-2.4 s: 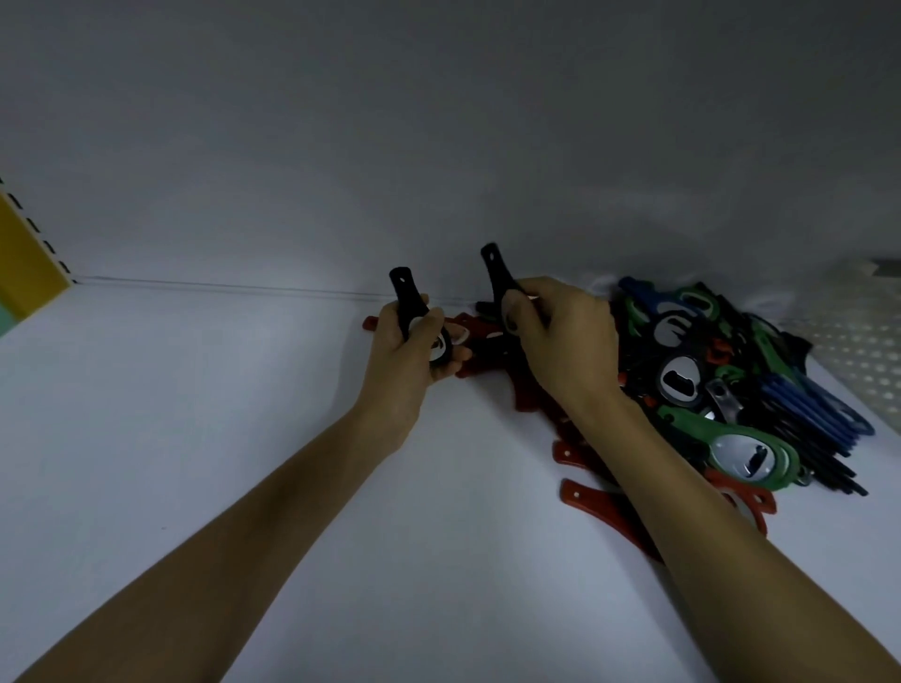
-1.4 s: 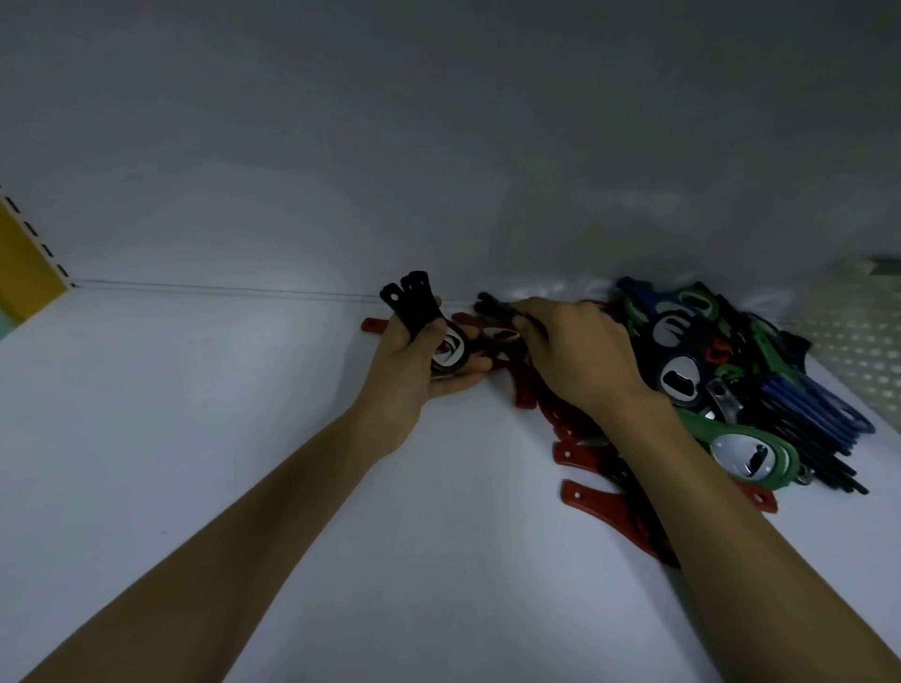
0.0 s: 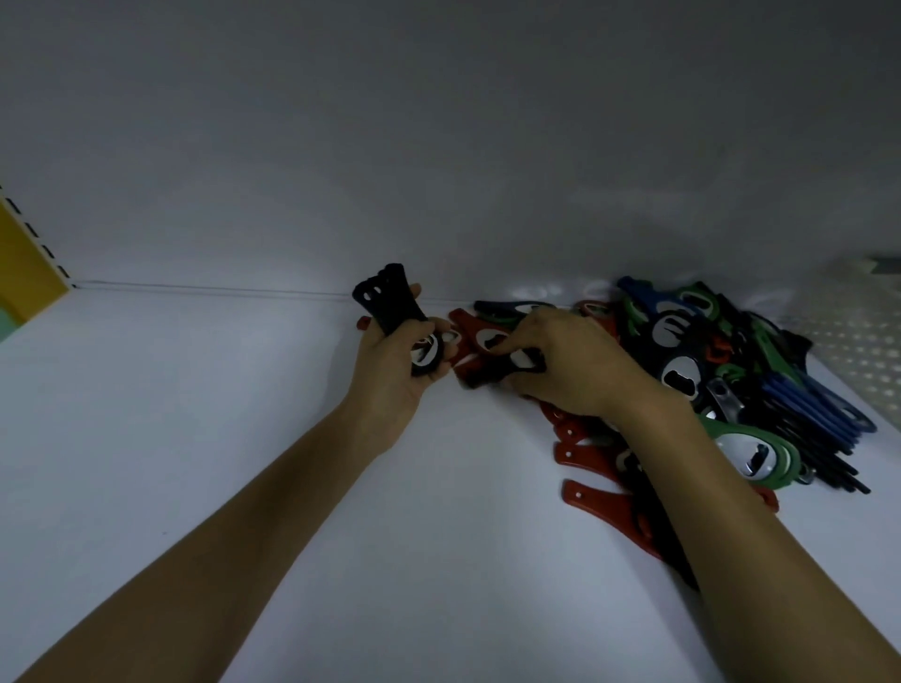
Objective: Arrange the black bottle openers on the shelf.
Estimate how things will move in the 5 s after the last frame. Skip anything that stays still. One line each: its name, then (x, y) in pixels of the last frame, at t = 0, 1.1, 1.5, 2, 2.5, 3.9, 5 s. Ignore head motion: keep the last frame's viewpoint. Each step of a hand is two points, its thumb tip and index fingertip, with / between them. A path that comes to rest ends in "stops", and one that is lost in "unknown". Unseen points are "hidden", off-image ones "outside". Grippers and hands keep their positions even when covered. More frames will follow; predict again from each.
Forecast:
stack of black bottle openers: (405, 321) (432, 330) (423, 331) (464, 336) (468, 338) (200, 321) (207, 309)
left hand: (432, 320)/(431, 289) (458, 336)/(458, 303) (434, 294)/(454, 294) (487, 337)/(478, 314) (497, 375)/(485, 328) (185, 330)/(150, 328) (196, 329)/(165, 313)
right hand: (495, 377)/(485, 344) (527, 314)/(528, 308) (457, 319)/(446, 314) (409, 379)/(438, 299) (436, 310)/(427, 301) (134, 281)/(180, 306) (202, 281)/(206, 305)

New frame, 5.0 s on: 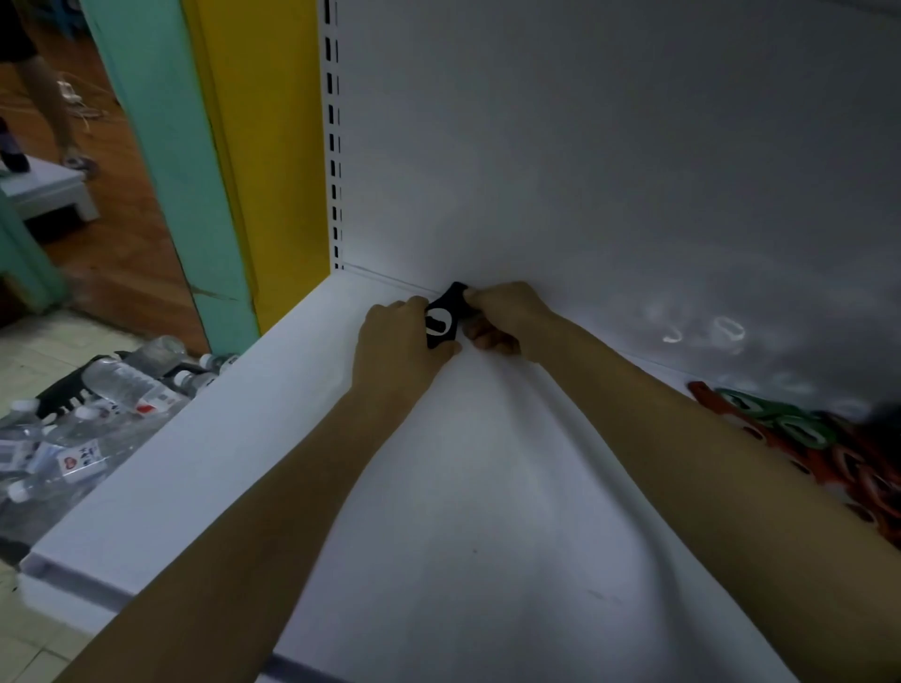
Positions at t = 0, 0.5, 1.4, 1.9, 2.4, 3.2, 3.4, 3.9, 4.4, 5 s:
stack of black bottle openers: hidden hidden hidden outside outside (885, 567) (887, 570) (886, 537) (897, 537) (850, 519)
left hand: (457, 339)/(427, 315) (457, 340)/(431, 313) (667, 513)/(680, 395) outside outside outside outside (894, 551)/outside (876, 520)/outside (855, 501)/(883, 516)
right hand: (464, 294)/(465, 317) (476, 317)/(460, 324) (707, 515)/(698, 462) outside outside outside outside outside outside outside

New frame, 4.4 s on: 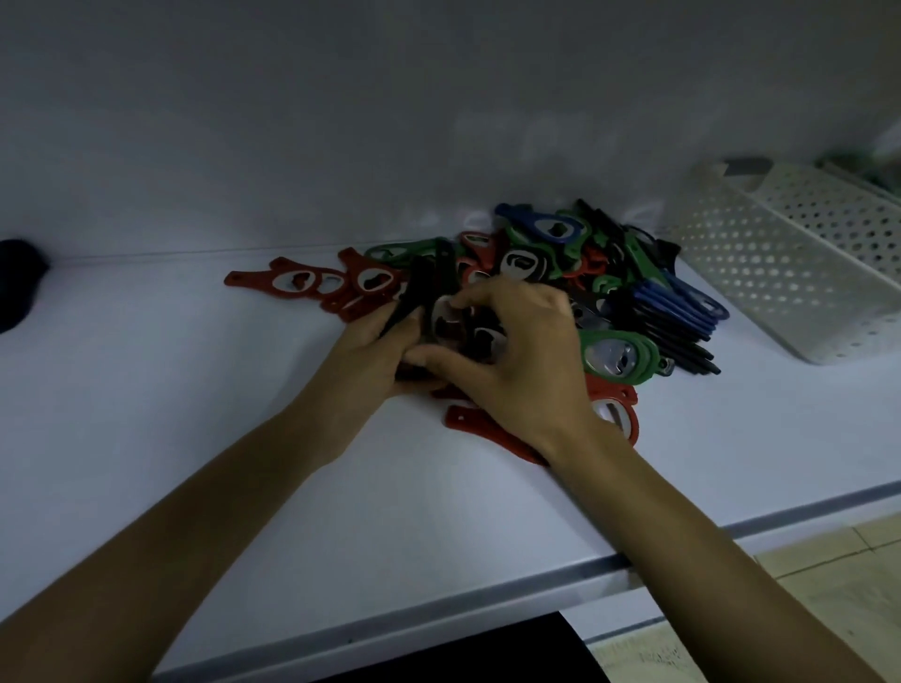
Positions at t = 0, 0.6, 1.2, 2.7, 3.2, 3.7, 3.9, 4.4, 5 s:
stack of black bottle openers: (429, 317) (409, 319) (405, 316) (415, 346) (403, 317) (400, 305) (409, 276) (239, 332) (210, 346)
left hand: (422, 309)/(450, 286) (406, 301)/(432, 303) (406, 298)/(432, 298) (433, 311)/(460, 319) (400, 299)/(434, 304) (428, 332)/(428, 281) (441, 326)/(431, 255) (293, 371)/(297, 316) (245, 371)/(217, 344)
right hand: (411, 345)/(447, 305) (471, 328)/(481, 306) (477, 319)/(498, 315) (472, 316)/(451, 317) (515, 296)/(517, 294) (469, 324)/(443, 301) (403, 297)/(406, 275) (189, 289)/(200, 294) (242, 262)/(206, 278)

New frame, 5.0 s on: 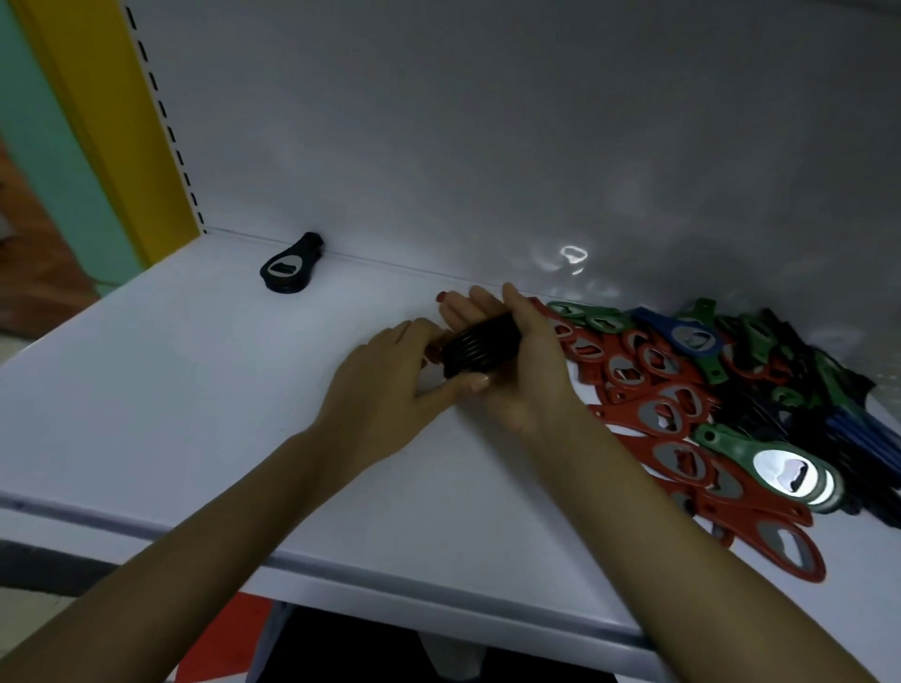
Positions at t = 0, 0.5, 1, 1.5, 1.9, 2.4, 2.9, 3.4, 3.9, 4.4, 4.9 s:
stack of black bottle openers: (481, 345) (415, 309) (378, 265) (329, 266) (318, 261) (313, 263) (312, 262) (329, 263) hidden hidden hidden
left hand: (484, 371)/(450, 345) (413, 300)/(396, 321) (260, 226)/(252, 210) (276, 257)/(281, 244) (277, 258)/(284, 241) (275, 256)/(282, 238) (278, 256)/(281, 240) (475, 330)/(485, 276) (827, 500)/(849, 444) (780, 483)/(771, 466) (763, 470)/(761, 447)
right hand: (491, 290)/(460, 294) (439, 287)/(448, 265) (375, 255)/(389, 269) (327, 251)/(341, 263) (330, 262)/(334, 271) (329, 268)/(334, 273) (337, 268)/(329, 275) (492, 345)/(506, 302) (889, 519)/(886, 473) (838, 507)/(863, 451) (806, 486)/(820, 450)

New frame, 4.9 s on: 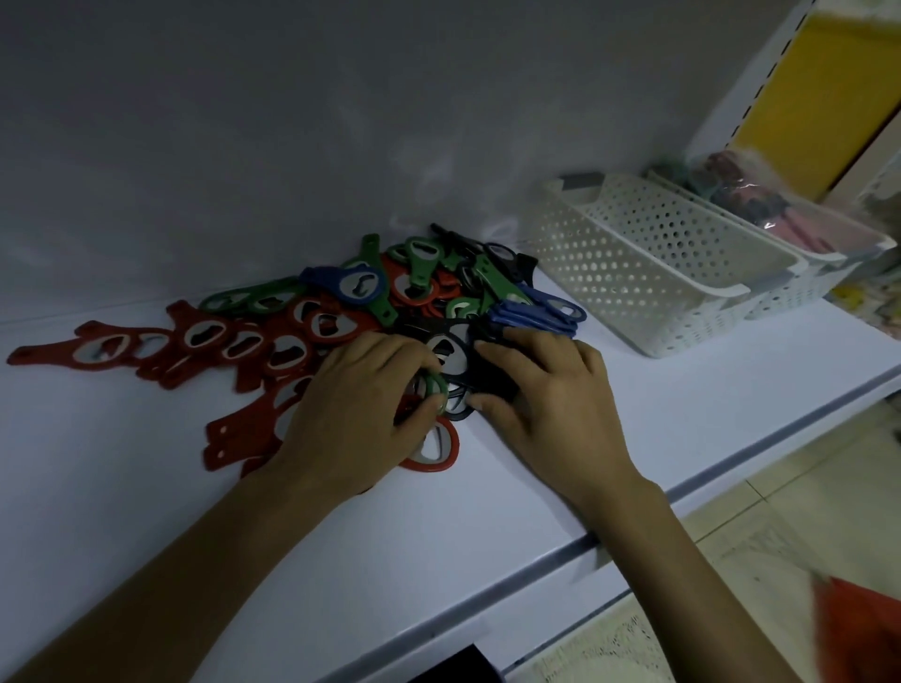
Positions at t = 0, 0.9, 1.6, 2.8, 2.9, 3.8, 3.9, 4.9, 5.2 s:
stack of black bottle openers: hidden (346, 289) (356, 320) (350, 310) (360, 303) (383, 342) (386, 343) (364, 314) (377, 318)
left hand: (435, 401)/(429, 377) (359, 308)/(378, 283) (421, 328)/(400, 302) (369, 313)/(381, 313) (385, 304)/(403, 317) (366, 307)/(406, 314) (372, 310)/(407, 310) (347, 300)/(367, 280) (371, 303)/(376, 271)
right hand: (479, 393)/(483, 352) (437, 339)/(444, 316) (442, 298)/(430, 303) (472, 309)/(481, 315) (429, 330)/(441, 328) (487, 303)/(490, 302) (449, 333)/(439, 333) (453, 304)/(458, 269) (414, 297)/(434, 271)

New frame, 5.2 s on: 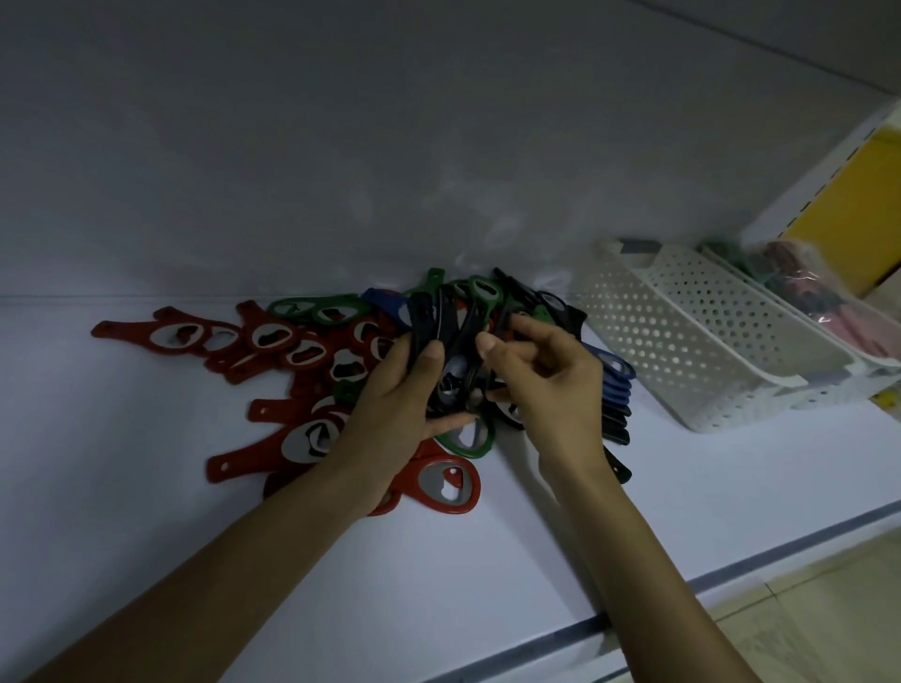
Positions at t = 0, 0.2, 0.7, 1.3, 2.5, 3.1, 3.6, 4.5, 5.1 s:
stack of black bottle openers: (445, 352) (442, 345) (401, 336) (446, 354) outside outside outside outside outside
left hand: (443, 337)/(456, 309) (472, 357)/(465, 315) (419, 341)/(417, 303) (476, 382)/(467, 323) outside outside outside outside outside
right hand: (483, 337)/(504, 315) (471, 323)/(483, 328) (480, 377)/(485, 366) (472, 338)/(484, 333) outside outside outside outside outside

